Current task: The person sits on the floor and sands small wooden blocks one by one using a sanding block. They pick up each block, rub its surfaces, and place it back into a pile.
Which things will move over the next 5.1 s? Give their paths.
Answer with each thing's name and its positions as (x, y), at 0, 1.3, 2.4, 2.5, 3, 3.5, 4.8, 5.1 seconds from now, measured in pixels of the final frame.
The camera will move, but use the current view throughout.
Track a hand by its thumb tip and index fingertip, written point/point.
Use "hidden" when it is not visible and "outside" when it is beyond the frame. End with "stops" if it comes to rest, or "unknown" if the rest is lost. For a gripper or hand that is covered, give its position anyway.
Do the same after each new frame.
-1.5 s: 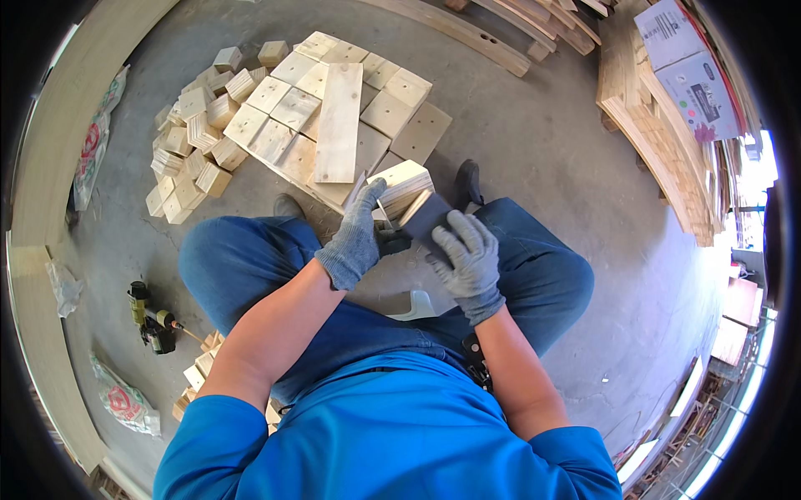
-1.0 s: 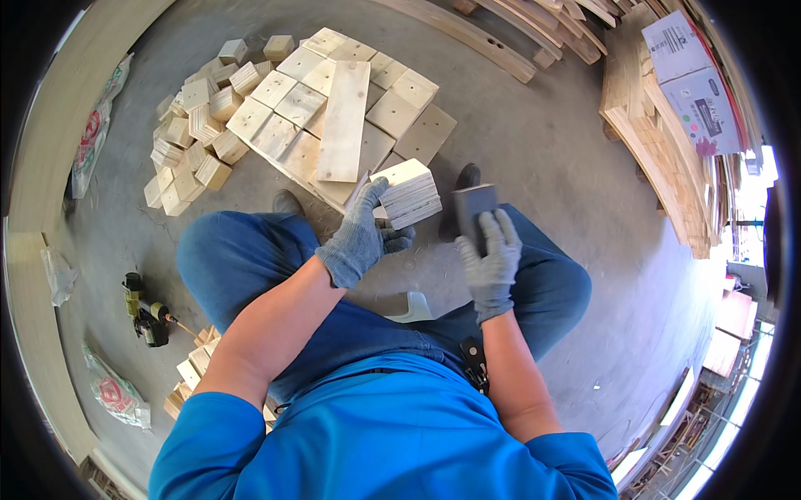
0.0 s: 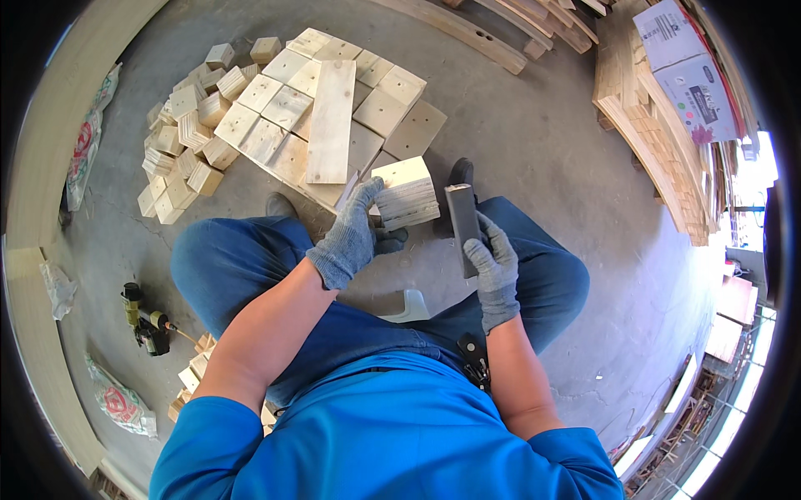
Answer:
small layered wooden block: (405, 192) (402, 183) (324, 139) (324, 140) (331, 141) (333, 138) (333, 143) (339, 130)
dark gray sanding block: (464, 227) (463, 226) (442, 206) (441, 205) (429, 205) (427, 206) (319, 95) (345, 155)
left hand: (375, 177)/(391, 199) (366, 170)/(390, 189) (348, 165)/(290, 120) (336, 176)/(283, 125) (330, 175)/(303, 113) (342, 168)/(304, 118) (354, 167)/(319, 128) (355, 164)/(322, 128)
right hand: (466, 242)/(476, 216) (467, 236)/(477, 221) (444, 216)/(457, 198) (442, 215)/(455, 198) (432, 217)/(445, 196) (429, 217)/(442, 194) (324, 126)/(321, 93) (349, 191)/(341, 152)

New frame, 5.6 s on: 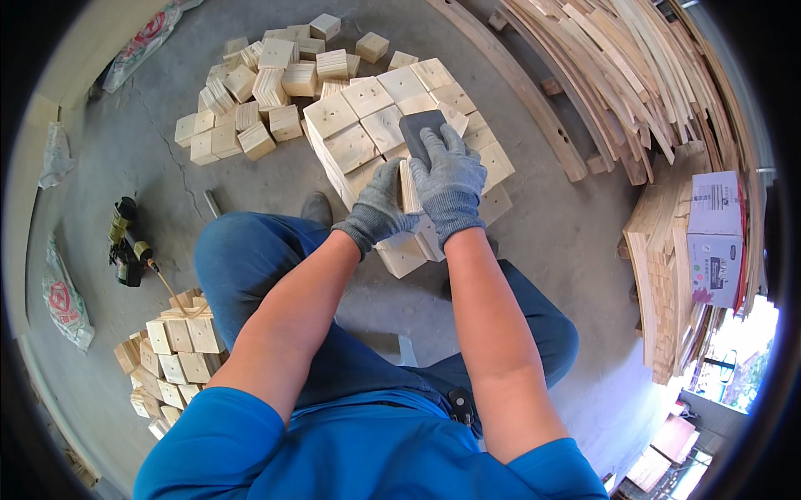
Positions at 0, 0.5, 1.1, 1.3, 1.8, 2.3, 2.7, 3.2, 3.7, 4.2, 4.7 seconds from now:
dark gray sanding block: (425, 137) (426, 215) (429, 192) (434, 217) (444, 159) (443, 168) (446, 191) (444, 142) (449, 223) (442, 138) (434, 203)
right hand: (417, 166)/(427, 134) (416, 247)/(425, 211) (417, 226)/(430, 190) (421, 249)/(433, 214) (432, 187)/(446, 156) (434, 196)/(445, 165) (432, 220)/(447, 187) (434, 170)/(447, 140) (435, 253)/(449, 219) (435, 166)/(446, 135) (426, 237)/(435, 202)

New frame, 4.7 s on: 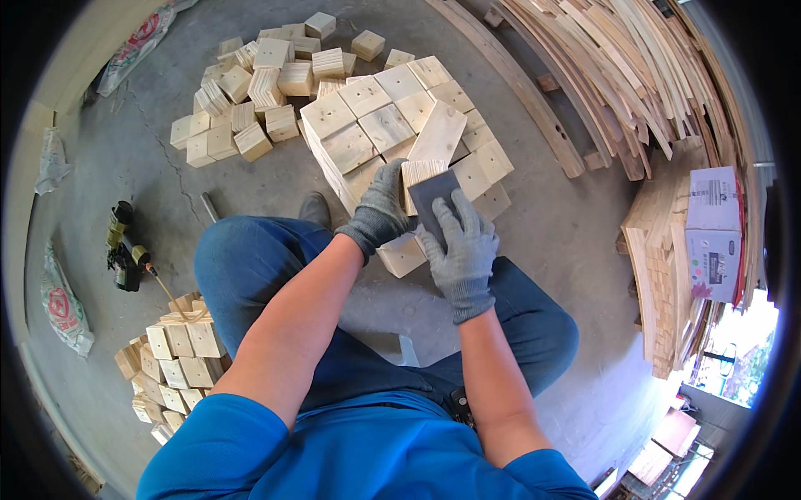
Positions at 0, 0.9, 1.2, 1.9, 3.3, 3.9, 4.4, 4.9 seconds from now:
small layered wooden block: (421, 176) (423, 183) (424, 181) (430, 174) (421, 187) (433, 183) (419, 186) (415, 192)
dark gray sanding block: (437, 203) (551, 218) (546, 211) (548, 209) (451, 161) (447, 219) (444, 162) (433, 164)
left hand: (422, 217)/(406, 165) (421, 221)/(406, 143) (412, 213)/(413, 148) (411, 205)/(432, 166) (422, 222)/(413, 163) stops
right hand: (429, 236)/(438, 201) (553, 219)/(561, 209) (549, 217)/(558, 204) (550, 214)/(561, 201) (441, 190)/(452, 161) (435, 249)/(447, 217) (433, 190)/(446, 156) (423, 193)/(433, 159)

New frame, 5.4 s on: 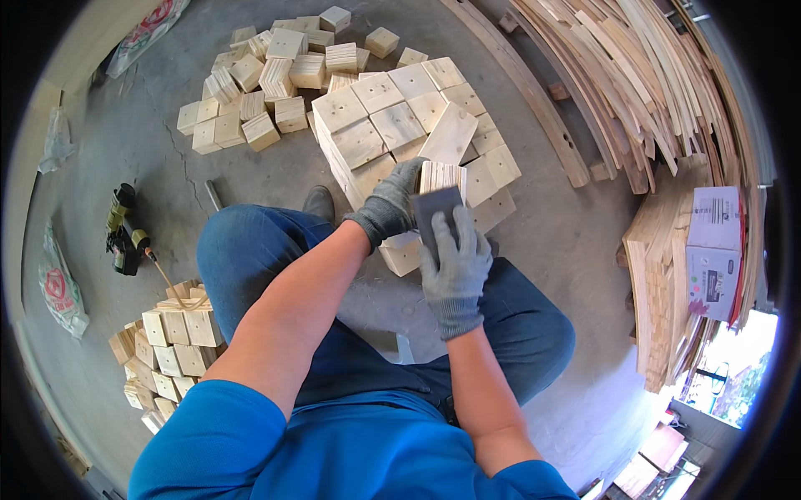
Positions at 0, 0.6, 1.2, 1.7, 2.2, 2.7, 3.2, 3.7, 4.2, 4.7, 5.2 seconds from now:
small layered wooden block: (443, 179) (423, 187) (427, 188) (435, 186) (438, 189) (442, 184) (439, 189) (437, 179) (431, 188) (434, 181) (438, 173)
dark gray sanding block: (441, 217) (448, 144) (454, 174) (465, 210) (473, 147) (461, 231) (477, 146) (458, 212) (460, 170) (432, 175) (441, 206)
right hand: (425, 248)/(438, 213) (434, 172)/(449, 141) (441, 200)/(458, 168) (446, 233)/(465, 204) (460, 168)/(477, 142) (444, 255)/(463, 225) (460, 166)/(479, 139) (441, 234)/(458, 205) (445, 193)/(460, 163) (423, 206)/(436, 171) (425, 236)/(439, 201)

